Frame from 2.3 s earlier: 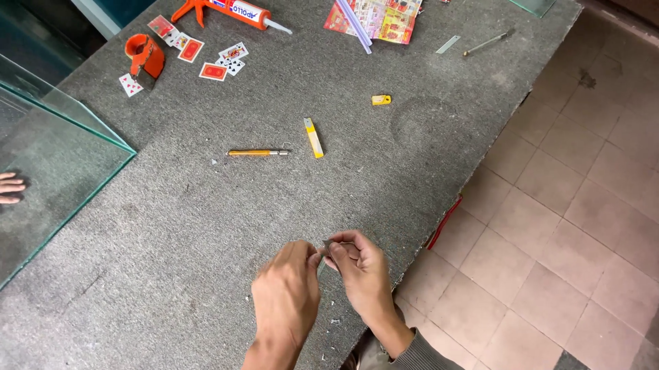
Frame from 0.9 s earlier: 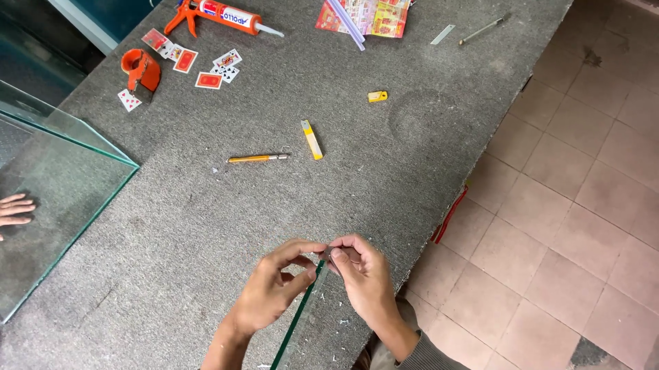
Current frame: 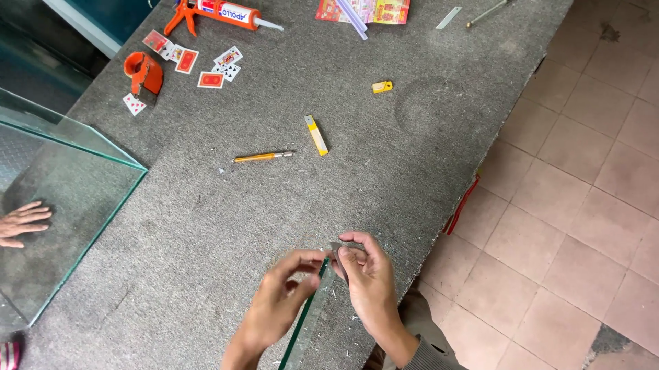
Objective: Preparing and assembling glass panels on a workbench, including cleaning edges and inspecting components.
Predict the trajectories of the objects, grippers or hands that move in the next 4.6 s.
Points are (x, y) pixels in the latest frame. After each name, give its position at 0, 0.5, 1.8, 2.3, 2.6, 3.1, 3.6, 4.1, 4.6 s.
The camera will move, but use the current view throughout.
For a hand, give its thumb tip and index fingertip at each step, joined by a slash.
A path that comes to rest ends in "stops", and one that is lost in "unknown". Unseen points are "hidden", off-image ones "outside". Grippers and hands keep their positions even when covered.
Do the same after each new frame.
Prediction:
green-edged glass panel: (306, 321) (304, 325) (315, 324) (305, 326) (304, 327) (300, 339) (296, 347) (302, 346) (301, 350)
left hand: (318, 280)/(330, 259) (317, 260)/(316, 267) (328, 246)/(325, 259) (329, 266)/(330, 255) (331, 248)/(329, 259) (246, 301)/(248, 295) (323, 259)/(325, 267) (298, 245)/(285, 268) (320, 265)/(319, 272)

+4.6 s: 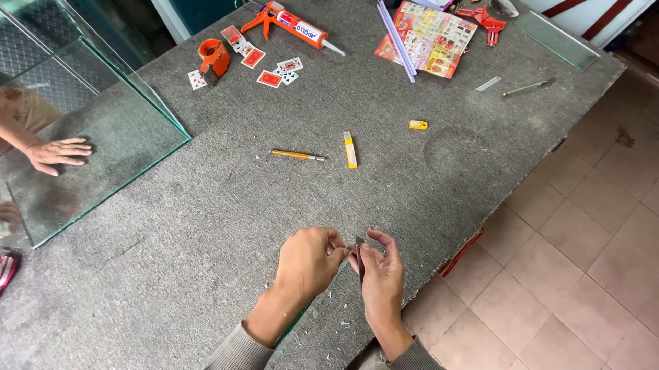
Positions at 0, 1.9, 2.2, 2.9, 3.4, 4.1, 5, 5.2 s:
green-edged glass panel: (307, 321) (304, 330) (289, 336) (268, 352) (275, 350) (266, 351) (257, 357) (260, 356)
small metal scraper blade: (359, 253) (367, 251) (366, 239) (293, 330) (272, 342) (259, 360) (270, 348) (269, 356)
left hand: (342, 251)/(339, 257) (240, 350)/(251, 310) outside outside outside outside outside outside
right hand: (364, 247)/(367, 235) (372, 247)/(368, 236) (375, 236)/(371, 226) (296, 335)/(298, 335) (278, 349)/(275, 360) (264, 365)/outside (272, 353)/(276, 355) (271, 356)/(278, 369)

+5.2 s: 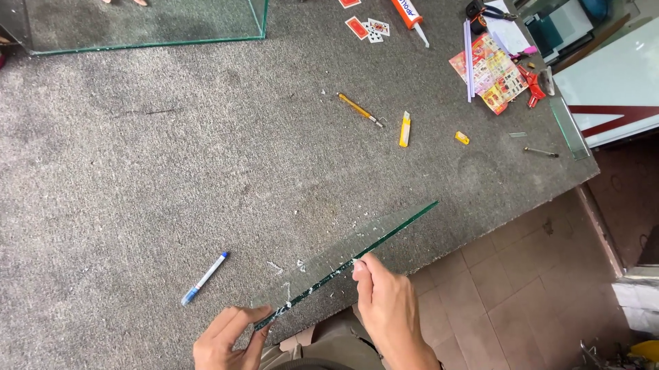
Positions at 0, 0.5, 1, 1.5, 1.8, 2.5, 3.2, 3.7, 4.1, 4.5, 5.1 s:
small metal scraper blade: (356, 263) (346, 269) (345, 273) (349, 269) (367, 256) (365, 260) (361, 258) (354, 268) (353, 262) (345, 275) (347, 267)
right hand: (364, 263)/(360, 278) (358, 267)/(354, 289) (358, 269)/(355, 288) (363, 267)/(359, 289) (367, 261)/(363, 283) (365, 264)/(362, 288) (360, 263)/(357, 286) (359, 267)/(366, 293) (352, 269)/(346, 291) (354, 271)/(352, 295) (349, 273)/(350, 297)

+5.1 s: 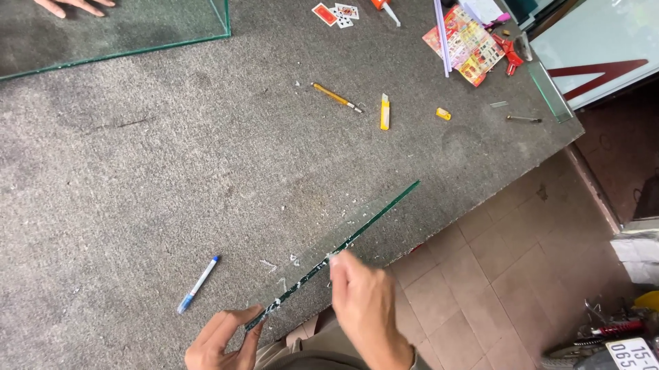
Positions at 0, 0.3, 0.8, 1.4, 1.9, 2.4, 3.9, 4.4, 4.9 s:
green-edged glass panel: (326, 254) (325, 256) (326, 255) (327, 253) (328, 254) (342, 241) (363, 239) (361, 241) (361, 245)
small metal scraper blade: (332, 257) (331, 265) (344, 252) (350, 246) (358, 239) (369, 164) (374, 164) (374, 163) (376, 170)
left hand: (264, 322)/(261, 311) (263, 322)/(260, 311) (262, 322)/(260, 310) (265, 322)/(264, 309) (266, 318)/(264, 308) (306, 287)/(292, 265) (380, 259)/(367, 246) (305, 264)/(322, 272) (328, 270)/(324, 259)
right hand: (333, 262)/(338, 286) (341, 260)/(336, 278) (343, 257)/(342, 276) (357, 245)/(356, 269) (366, 236)/(371, 262) (378, 164)/(376, 184) (379, 164)/(377, 182) (379, 164)/(378, 183) (382, 170)/(379, 187)

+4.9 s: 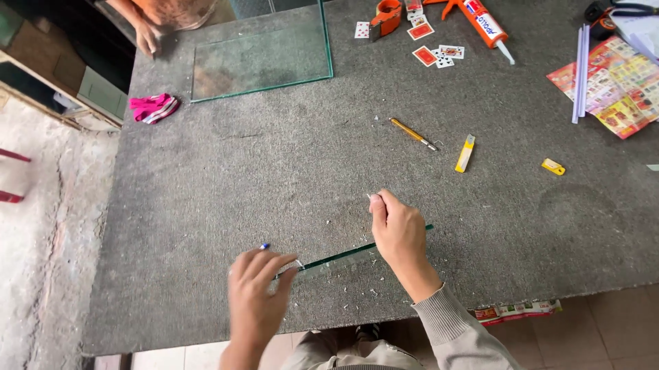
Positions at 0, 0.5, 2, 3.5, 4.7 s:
green-edged glass panel: (335, 260) (318, 267) (299, 255) stops
small metal scraper blade: (371, 196) (376, 198) hidden (304, 273) (282, 272)
left hand: (292, 268)/(291, 257) (246, 251)/(244, 268) (234, 287)/(229, 284) (231, 301)/(227, 291) (234, 301)/(228, 297)
right hand: (375, 197)/(373, 214) (377, 200)/(374, 214) (386, 278)/(369, 277) (312, 272)/(311, 280) (287, 266)/(290, 276)

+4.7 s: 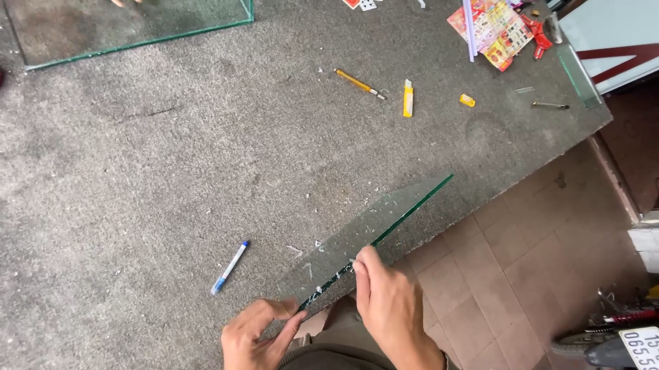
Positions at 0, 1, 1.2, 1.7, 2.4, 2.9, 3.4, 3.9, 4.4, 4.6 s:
small metal scraper blade: (355, 264) (358, 258) (363, 256) (363, 255) (357, 264) (341, 279) (353, 265) (356, 263) (341, 279) (345, 276)
right hand: (363, 256)/(364, 265) (364, 257)/(367, 266) (372, 251)/(370, 261) (364, 259)/(361, 267) (359, 263)/(362, 271) (351, 270)/(348, 280) (352, 268)/(354, 278) (353, 268)/(348, 277) (341, 279)/(342, 290) (342, 278)/(339, 289)

